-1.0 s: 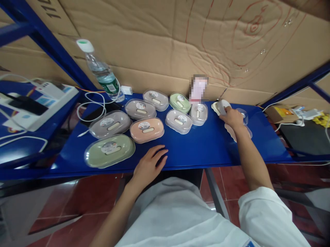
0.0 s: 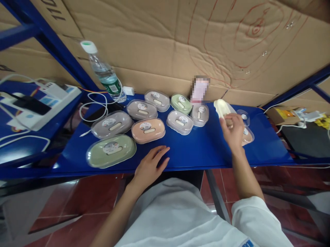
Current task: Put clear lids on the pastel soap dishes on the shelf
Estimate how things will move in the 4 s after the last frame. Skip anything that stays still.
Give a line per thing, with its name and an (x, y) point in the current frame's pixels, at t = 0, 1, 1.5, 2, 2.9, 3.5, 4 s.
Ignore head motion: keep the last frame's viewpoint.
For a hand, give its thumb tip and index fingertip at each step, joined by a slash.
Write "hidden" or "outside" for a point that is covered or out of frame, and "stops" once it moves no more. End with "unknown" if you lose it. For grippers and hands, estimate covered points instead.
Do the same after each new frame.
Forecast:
cream soap dish base: (223, 110) (178, 153) hidden hidden hidden hidden hidden
lavender soap dish tray: (232, 110) (222, 106) (178, 150) (176, 151) (177, 150) (176, 154) (175, 153)
clear lid with sticker: (244, 117) (244, 117) (244, 117) (244, 117) (241, 110) (177, 150) (177, 151)
left hand: (167, 159)/(169, 148) (167, 164)/(170, 152) (167, 163)/(170, 150) (168, 163)/(169, 154) (168, 164)/(169, 155) (167, 165)/(165, 143) (167, 164)/(167, 144)
right hand: (220, 120)/(220, 119) (225, 113)/(226, 110) (185, 163)/(177, 157) (182, 164)/(175, 159) (246, 110)/(249, 108) (190, 162)/(181, 155) (183, 165)/(176, 159)

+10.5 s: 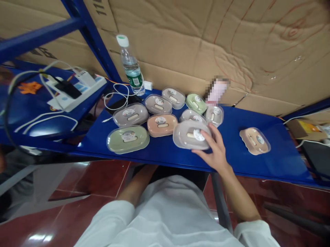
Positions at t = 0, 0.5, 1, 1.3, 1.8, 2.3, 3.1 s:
lavender soap dish tray: (191, 136) (176, 91) stops
clear lid with sticker: (193, 134) (177, 88) stops
clear lid with sticker: (257, 140) (257, 140) (257, 140) (255, 140) (254, 141) (244, 137) (243, 129)
peach wavy-edged soap dish: (254, 141) (254, 141) (254, 141) (251, 142) (250, 143) (240, 145) (237, 144)
large green soap dish: (128, 140) (128, 140) (128, 140) (128, 140) (132, 144) (133, 148) (134, 147)
right hand: (193, 152)/(202, 134) (178, 99)/(180, 84) (204, 142)/(203, 125) (241, 149)/(250, 138) (250, 150)/(255, 143) (248, 143)/(250, 138) (238, 153)/(236, 147)

